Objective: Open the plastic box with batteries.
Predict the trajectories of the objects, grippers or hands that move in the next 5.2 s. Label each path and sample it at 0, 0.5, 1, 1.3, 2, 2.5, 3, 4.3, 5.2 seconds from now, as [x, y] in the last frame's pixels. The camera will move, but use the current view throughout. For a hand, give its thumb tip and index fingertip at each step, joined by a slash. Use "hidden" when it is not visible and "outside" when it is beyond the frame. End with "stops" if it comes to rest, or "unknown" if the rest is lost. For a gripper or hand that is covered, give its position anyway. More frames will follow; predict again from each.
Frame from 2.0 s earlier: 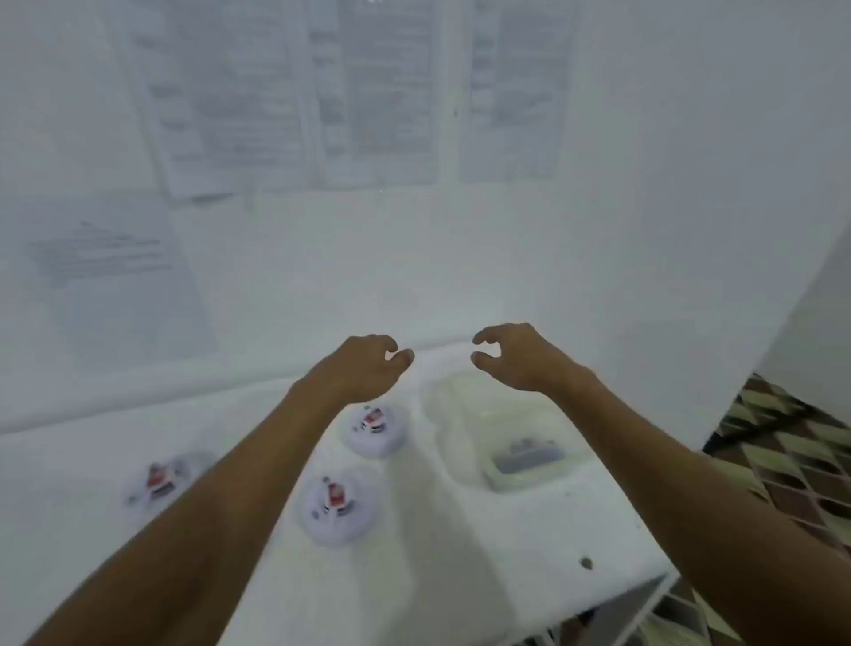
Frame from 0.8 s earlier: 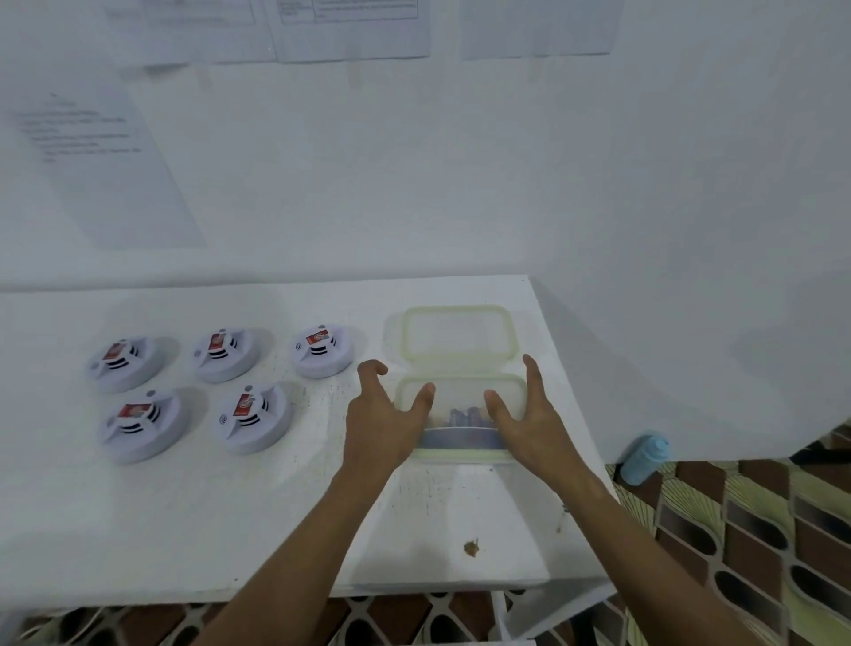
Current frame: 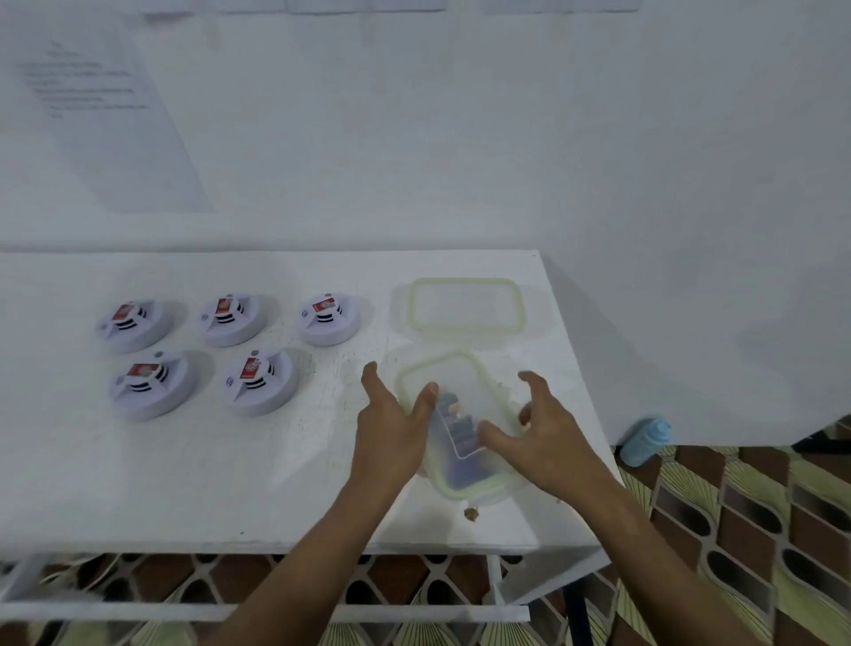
clear plastic box of batteries: [461, 437] [466, 435] [461, 435] [470, 431] [469, 430] [465, 422] [472, 417] stops
clear lid with green rim: [459, 424] [463, 420] [459, 418] [470, 416] [469, 413] [466, 402] [488, 376] [461, 265] [462, 259]
left hand: [432, 379]/[369, 354] [450, 391]/[400, 375] [446, 386]/[392, 372] [461, 385]/[385, 348] [463, 384]/[374, 340] [432, 364]/[370, 335] [447, 344]/[373, 301] [440, 257]/[393, 227] [436, 291]/[394, 284]
right hand: [477, 418]/[515, 364] [471, 392]/[521, 345] [465, 391]/[515, 354] [474, 387]/[519, 356] [480, 366]/[527, 341] [503, 383]/[555, 345] [524, 352]/[581, 308] [484, 256]/[528, 238] [488, 290]/[526, 275]

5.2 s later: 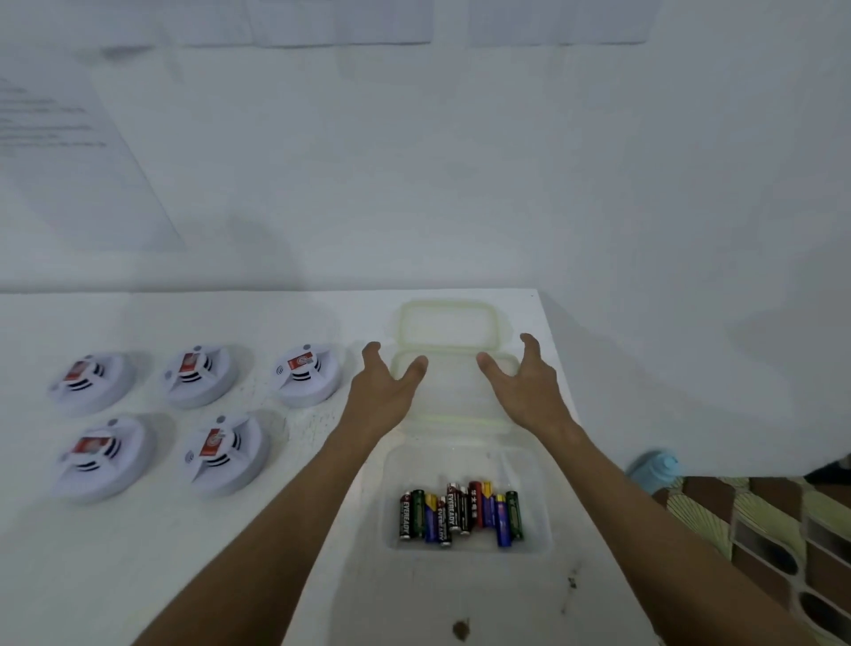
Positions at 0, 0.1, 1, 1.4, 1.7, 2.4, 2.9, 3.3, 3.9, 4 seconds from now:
second clear plastic box: [455, 398] [455, 397] [454, 387] [454, 388] [453, 386] [451, 382] [462, 390] [456, 378] stops
clear lid with green rim: [455, 386] [455, 385] [453, 376] [455, 377] [453, 375] [452, 371] [462, 376] [466, 342] [453, 314] [450, 319]
left hand: [423, 353]/[378, 340] [425, 352]/[377, 343] [428, 355]/[355, 314] [441, 347]/[378, 333] [439, 345]/[388, 334] [440, 345]/[367, 307] [433, 347]/[376, 330] [431, 324]/[365, 290] [424, 306]/[373, 275] [423, 312]/[374, 281]
right hand: [482, 351]/[524, 329] [479, 349]/[527, 330] [455, 346]/[494, 302] [458, 342]/[498, 315] [460, 342]/[499, 313] [451, 346]/[501, 301] [496, 353]/[546, 326] [500, 323]/[556, 288] [482, 308]/[526, 274] [482, 315]/[524, 282]

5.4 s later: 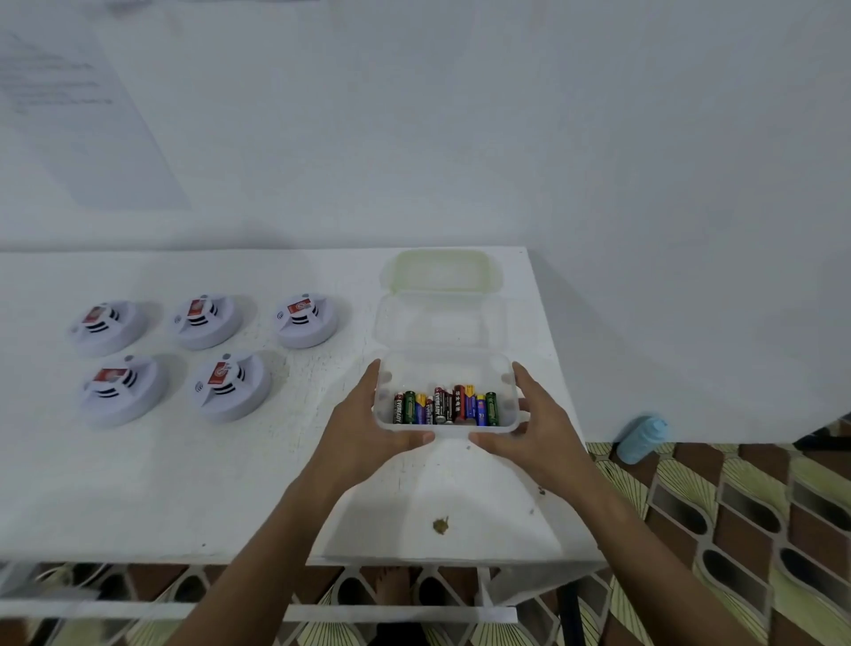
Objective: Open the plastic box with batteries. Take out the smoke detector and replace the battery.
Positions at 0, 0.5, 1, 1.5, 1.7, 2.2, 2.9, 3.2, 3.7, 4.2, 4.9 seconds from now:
clear plastic box of batteries: [447, 394] [446, 376] [444, 367] [439, 374] stops
white round smoke detector: [231, 386] [231, 386] [231, 386] [231, 386] [230, 385] [236, 383] [262, 347] [248, 344] [248, 355] [252, 345] [265, 361]
white mounting plate: hidden hidden hidden hidden hidden hidden [247, 348] [241, 342] [247, 349] [251, 340] [265, 355]
green AA battery: [492, 409] [492, 389] [490, 379] stops
left hand: [434, 435]/[386, 363] [434, 410]/[389, 343] [389, 404]/[386, 353] [194, 389]/[194, 379] [172, 396]/[162, 386] [187, 395]/[186, 375] [203, 399]/[213, 321] [183, 404]/[199, 317] [172, 406]/[197, 320] [199, 373]/[199, 311] [202, 394]/[216, 326]
right hand: [471, 437]/[505, 364] [472, 415]/[504, 345] [465, 400]/[504, 324] [239, 387]/[256, 342] [210, 401]/[248, 374] [206, 429]/[239, 354] [213, 401]/[229, 306] [204, 406]/[217, 308] [213, 422]/[215, 314] [217, 410]/[218, 309] [239, 420]/[237, 326]

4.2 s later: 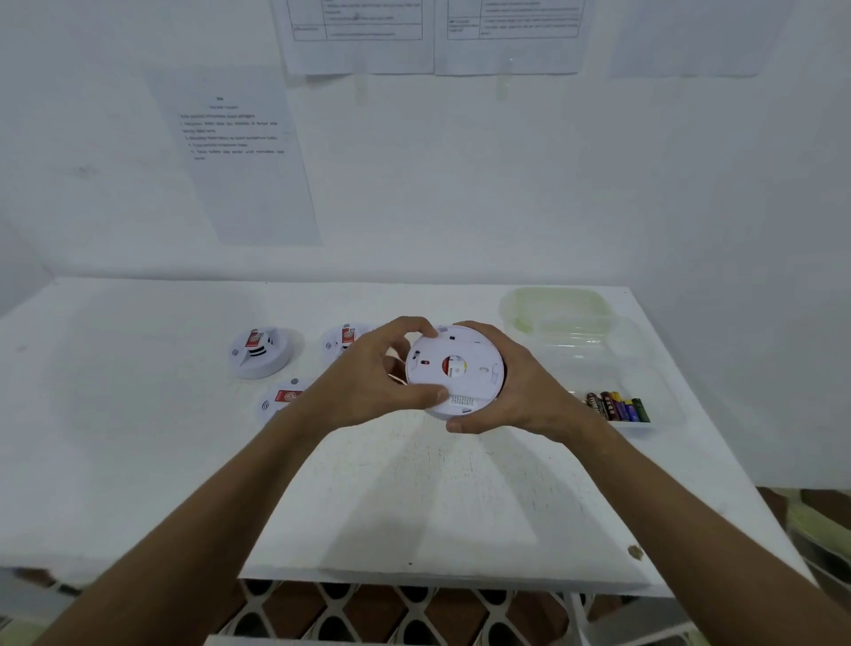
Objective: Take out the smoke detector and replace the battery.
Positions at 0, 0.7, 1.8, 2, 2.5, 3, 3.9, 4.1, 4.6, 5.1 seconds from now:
white round smoke detector: [455, 370] [458, 386] [456, 401] [471, 394] [511, 400] [576, 352] [604, 359] [597, 365] [590, 351] [604, 345]
white mounting plate: [453, 366] [457, 380] [420, 389] [397, 402] [417, 443] [433, 450] stops
red AA battery: hidden hidden hidden [441, 390] [482, 394] [556, 350] [586, 357] [579, 361] [570, 350] [591, 339]
red AA battery: hidden hidden hidden [453, 391] [494, 395] [569, 349] [599, 358] [593, 362] [582, 349] [601, 341]
left hand: [446, 394]/[437, 338] [445, 414]/[435, 352] [405, 428]/[385, 387] [382, 441]/[369, 402] [410, 471]/[395, 443] [562, 373]/[568, 331] [609, 378]/[600, 334] [600, 380]/[593, 334] [585, 357]/[587, 314] [604, 345]/[603, 311]
right hand: [452, 429]/[445, 336] [464, 440]/[448, 353] [447, 453]/[440, 366] [463, 454]/[461, 363] [511, 461]/[498, 366] [598, 407]/[573, 316] [614, 401]/[598, 327] [606, 403]/[592, 329] [596, 394]/[583, 321] [613, 387]/[600, 316]

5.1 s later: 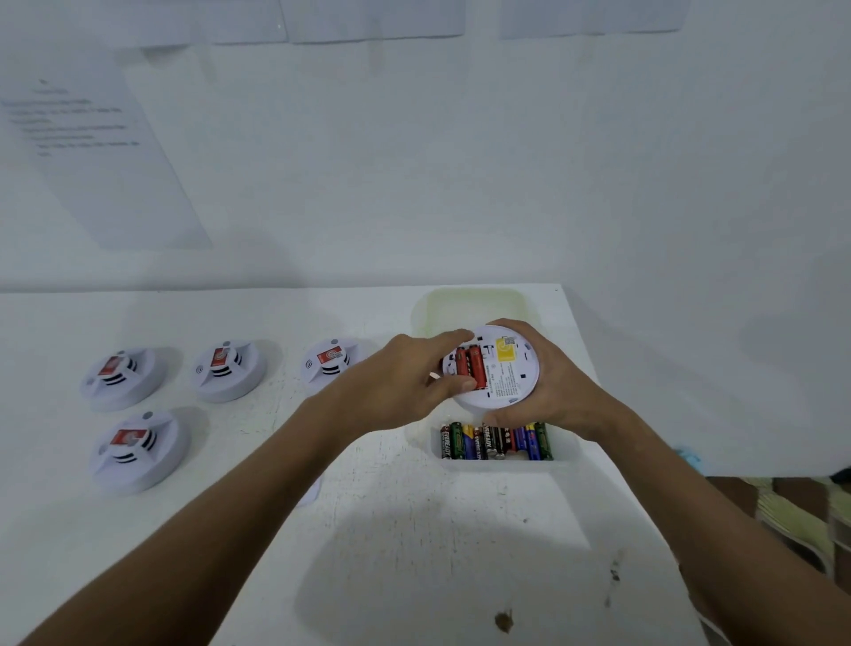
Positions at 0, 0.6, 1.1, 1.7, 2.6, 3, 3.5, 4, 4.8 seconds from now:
white round smoke detector: [492, 366] [516, 345] [545, 336] [533, 344] [509, 356] [526, 349] [578, 347] [584, 352] [596, 413]
red AA battery: [463, 365] [482, 335] [446, 355] hidden hidden hidden [508, 365] stops
red AA battery: [477, 366] [500, 343] [532, 333] [517, 341] [487, 351] [499, 338] [480, 356] [497, 365] [497, 365]
left hand: [473, 374]/[480, 329] [479, 336]/[482, 332] [446, 333]/[451, 332] [492, 328]/[504, 309] [491, 366]/[477, 333] [502, 316]/[486, 299] [490, 337]/[472, 333] [488, 341]/[475, 330] [501, 427]/[483, 421]
right hand: [487, 423]/[479, 335] [502, 398]/[505, 317] [529, 386]/[541, 307] [518, 396]/[523, 313] [498, 413]/[495, 325] [512, 404]/[517, 317] [560, 400]/[572, 318] [568, 403]/[580, 321] [581, 473]/[590, 376]

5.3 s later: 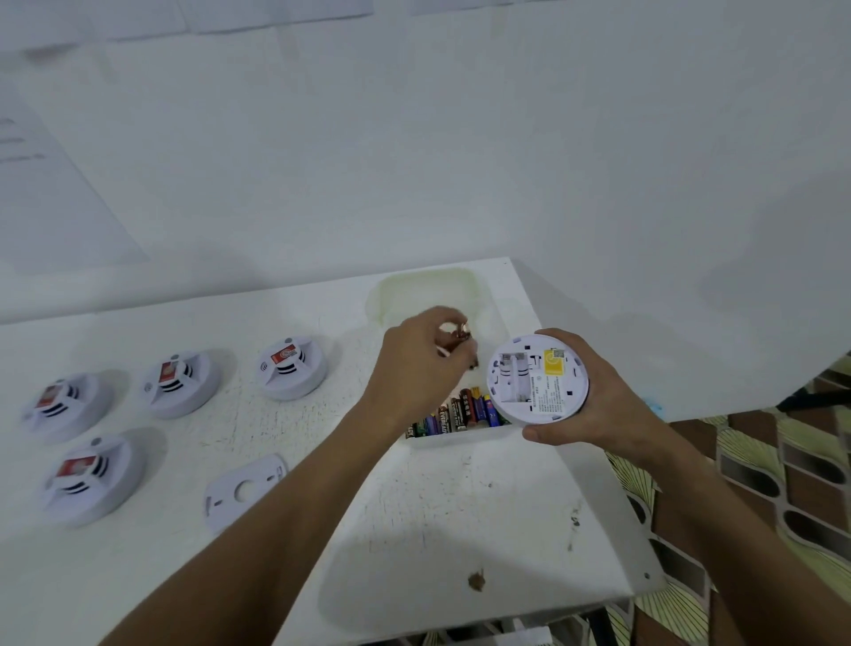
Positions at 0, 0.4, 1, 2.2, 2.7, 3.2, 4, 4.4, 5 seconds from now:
white round smoke detector: [537, 378] [524, 373] [541, 370] [599, 375] [583, 376] [527, 372] [367, 380] [315, 412] [313, 419]
black AA battery: [467, 349] [501, 355] [524, 370] [582, 372] [566, 374] [510, 370] [351, 384] [302, 417] [298, 427]
green AA battery: [501, 407] [501, 407] [501, 407] [501, 407] [500, 401] [482, 335] [332, 390] [278, 425] [280, 437]
left hand: [473, 339]/[469, 324] [508, 352]/[504, 326] [512, 415]/[527, 346] [505, 411]/[498, 383] [513, 411]/[500, 394] [476, 331]/[474, 306] [342, 412]/[318, 344] [289, 438]/[253, 378] [255, 520]/[227, 451]
right hand: [528, 437]/[529, 346] [513, 429]/[513, 339] [533, 422]/[524, 333] [588, 429]/[588, 342] [573, 430]/[571, 342] [519, 430]/[515, 339] [369, 442]/[352, 345] [332, 473]/[297, 378] [328, 485]/[291, 389]

